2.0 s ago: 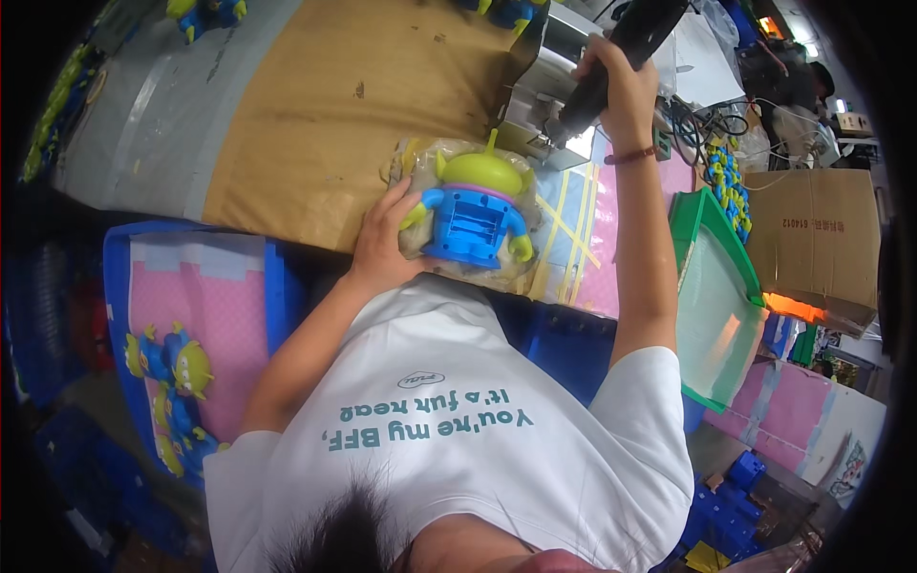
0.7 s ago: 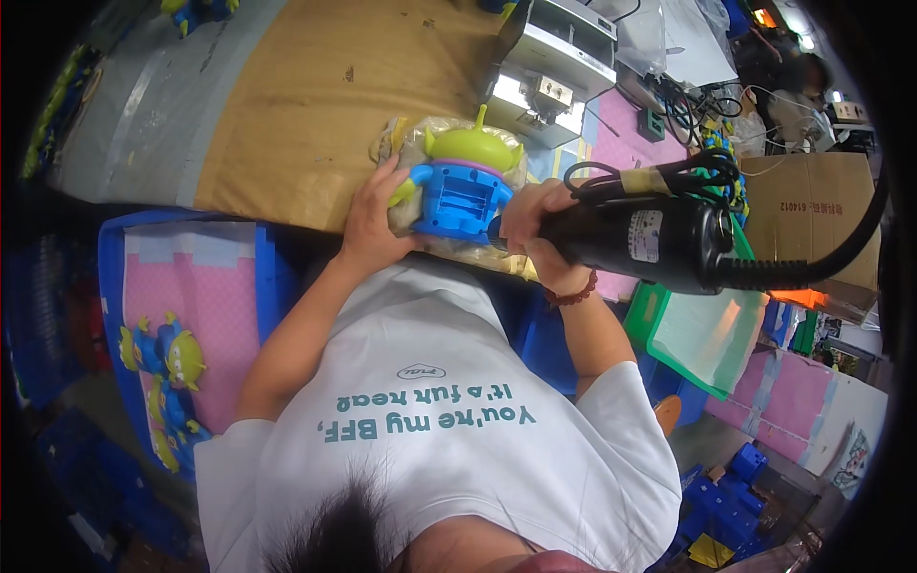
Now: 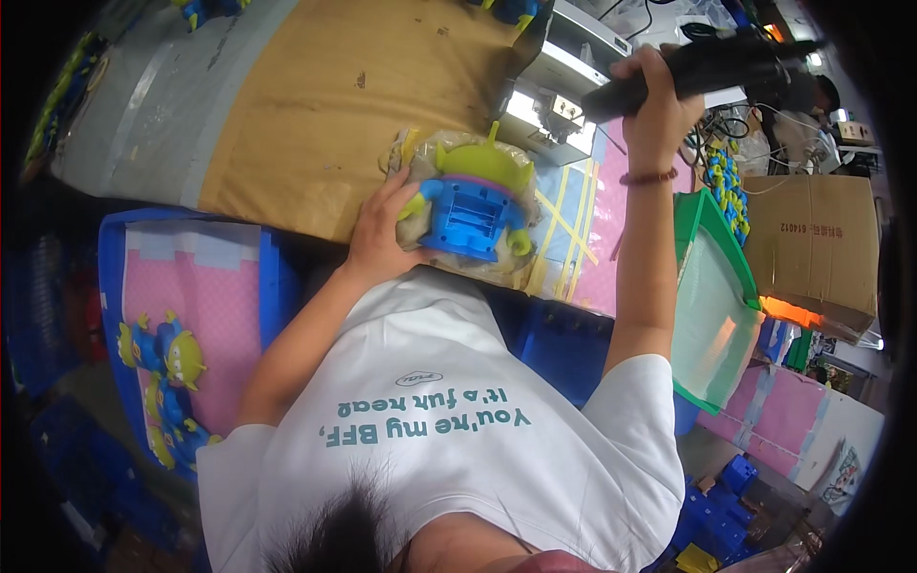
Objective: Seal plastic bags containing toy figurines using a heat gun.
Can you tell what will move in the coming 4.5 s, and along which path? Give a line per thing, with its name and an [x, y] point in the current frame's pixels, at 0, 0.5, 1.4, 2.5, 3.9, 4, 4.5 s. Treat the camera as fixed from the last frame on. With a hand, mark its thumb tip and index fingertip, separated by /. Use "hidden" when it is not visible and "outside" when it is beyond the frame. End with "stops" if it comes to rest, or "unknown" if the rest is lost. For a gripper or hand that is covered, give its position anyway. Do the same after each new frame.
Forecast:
black electric screwdriver: [688, 74] [649, 125] [577, 236] [656, 186] [635, 177] [643, 188] [638, 180]
green and blue alien toy: [471, 201] [471, 201] [471, 201] outside outside stops
green and blue alien toy: [139, 344] [139, 344] [139, 344] [139, 344] [139, 346] [139, 340] [108, 309]
left hand: [435, 250]/[416, 186] [436, 250]/[417, 186] [436, 250]/[418, 187] [277, 20]/[287, 17] [151, 341]/[133, 365] [153, 335]/[132, 363] [126, 323]/[112, 320]
right hand: [641, 55]/[649, 51] [604, 122]/[609, 87] [447, 250]/[450, 207] [659, 174]/[656, 169] [645, 150]/[634, 159] [652, 160]/[640, 169] [643, 161]/[637, 158]

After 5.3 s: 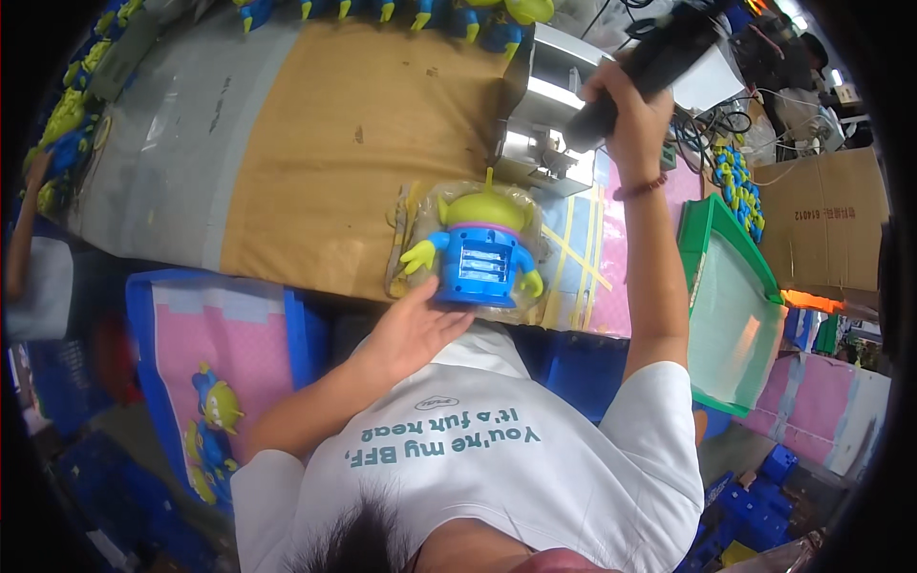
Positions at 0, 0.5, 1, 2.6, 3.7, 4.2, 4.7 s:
black electric screwdriver: [645, 72] [681, 174] [624, 254] [621, 73] [569, 212] [559, 180] [672, 84]
left hand: [432, 276]/[459, 278] [492, 295]/[517, 277] [496, 302]/[517, 281] [435, 263]/[424, 228] [439, 263]/[434, 231] [454, 295]/[416, 225] [452, 295]/[420, 238]
right hand: [608, 66]/[611, 66] [600, 186]/[621, 132] [525, 265]/[541, 234] [584, 73]/[587, 61] [464, 245]/[480, 199] [450, 235]/[457, 188] [614, 76]/[621, 67]

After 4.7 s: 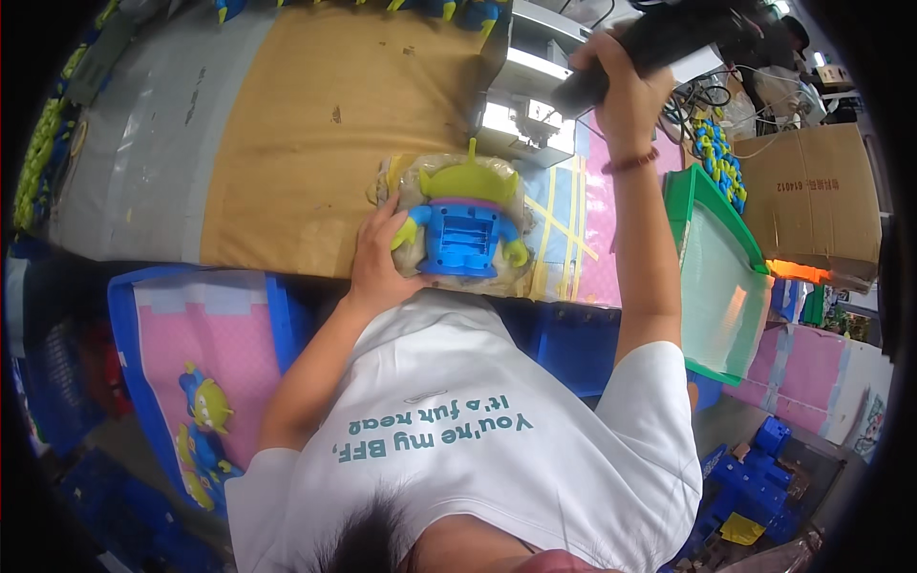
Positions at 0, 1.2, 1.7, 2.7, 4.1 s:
black electric screwdriver: [652, 50] [623, 273] [665, 166] [597, 176] [615, 189]
left hand: [438, 271]/[404, 212] [437, 272]/[406, 217] [436, 270]/[403, 215] [440, 274]/[406, 212] [440, 212]/[411, 210]
right hand: [595, 43]/[602, 36] [511, 293]/[526, 248] [597, 176]/[610, 145] [493, 222]/[511, 146] [550, 221]/[559, 161]

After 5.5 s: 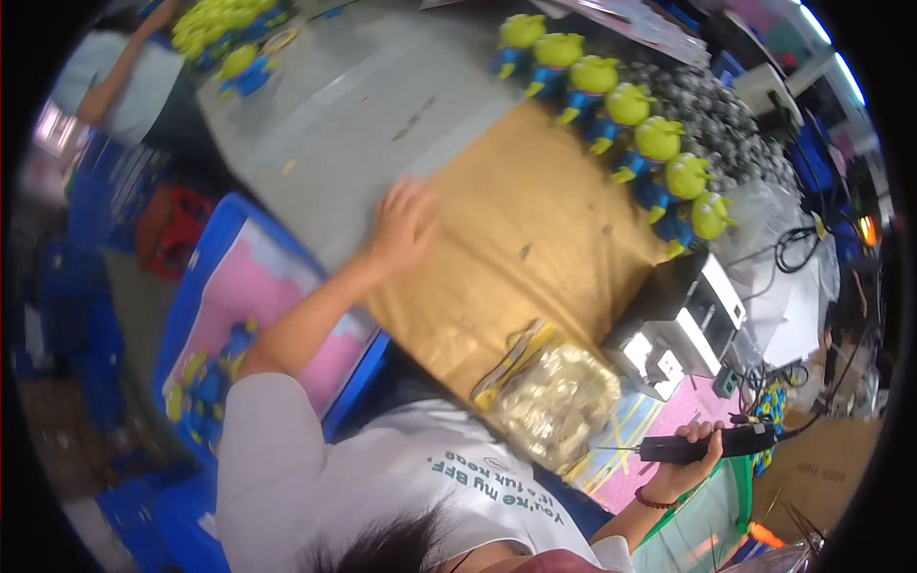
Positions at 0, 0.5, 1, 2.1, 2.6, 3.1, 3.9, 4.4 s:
black electric screwdriver: [706, 444] [692, 445] [689, 474] [743, 391] [707, 468] [669, 489] [678, 476] [747, 357]
green and blue alien toy: [244, 359] [244, 359] [246, 360] [563, 410] stops
left hand: [430, 223]/[430, 189] [207, 371]/[188, 374] [238, 364]/[252, 338] [517, 412]/[533, 420] [548, 452]/[578, 450] [552, 448]/[576, 444] [549, 451]/[578, 441] [525, 403]/[530, 365]
right hand: [718, 436]/[718, 427] [711, 432]/[706, 423] [708, 462]/[705, 449] [729, 378]/[735, 358] [659, 453]/[702, 423] [607, 470]/[636, 450] [633, 459]/[663, 445] [733, 341]/[742, 330]

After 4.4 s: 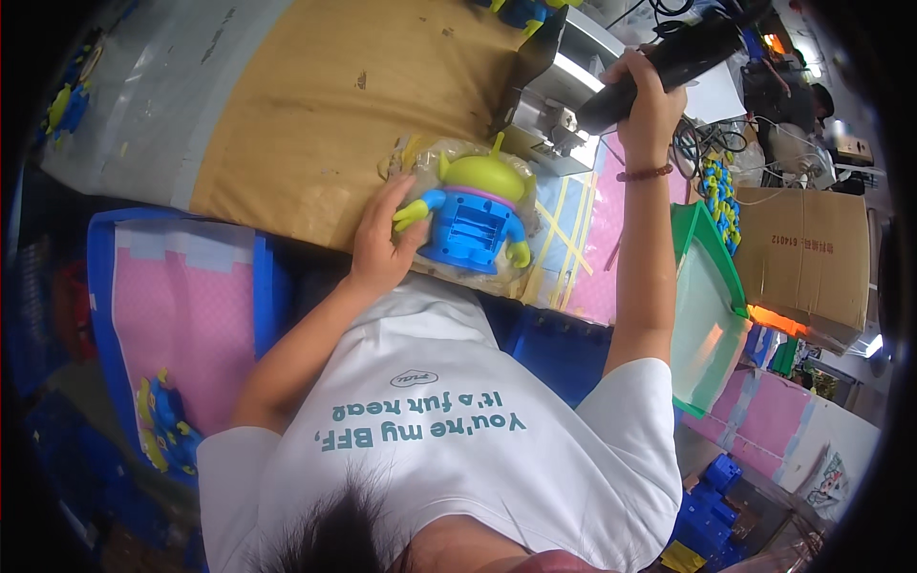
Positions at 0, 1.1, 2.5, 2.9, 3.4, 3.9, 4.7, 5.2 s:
black electric screwdriver: [659, 74] [596, 180] [719, 143] [644, 81] [666, 235] [635, 295] [693, 147] [678, 122]
left hand: [423, 222]/[409, 178] [418, 221]/[422, 190] [430, 262]/[413, 194] [432, 262]/[415, 195] [433, 259]/[413, 194] [431, 261]/[415, 198] [429, 260]/[413, 195] [428, 259]/[409, 193]
right hand: [631, 58]/[638, 51] [487, 199]/[497, 149] [676, 109]/[693, 90] [626, 62]/[627, 59] [587, 236]/[616, 175] [532, 293]/[567, 260] [650, 132]/[662, 111] [645, 102]/[645, 82]

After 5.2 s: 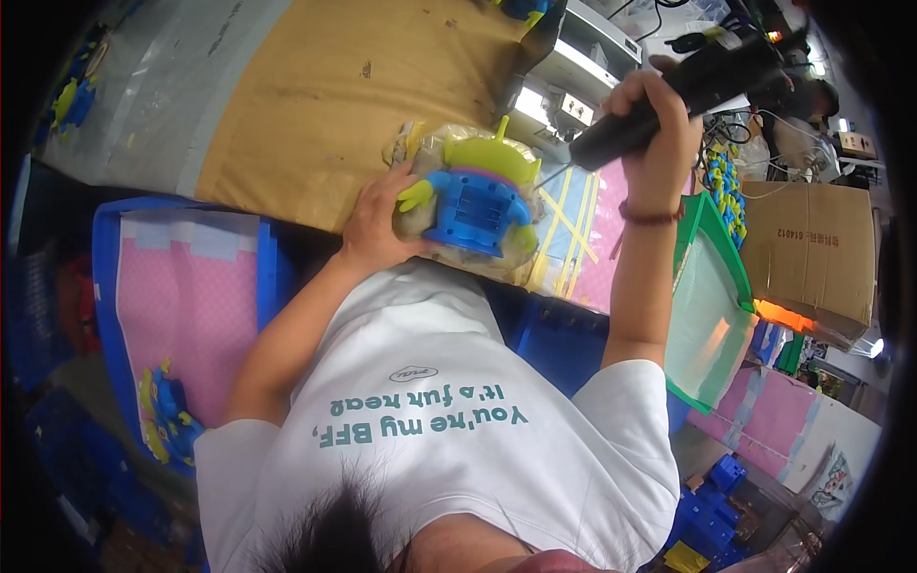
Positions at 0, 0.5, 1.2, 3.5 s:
black electric screwdriver: [676, 100] [609, 185] [589, 206] [651, 178]
left hand: [432, 245]/[413, 177] [438, 241]/[415, 178] [437, 228]/[416, 182] [173, 415]/[156, 433]
right hand: [643, 80]/[643, 63] [491, 205]/[513, 150] [468, 232]/[479, 191] [649, 158]/[642, 160]

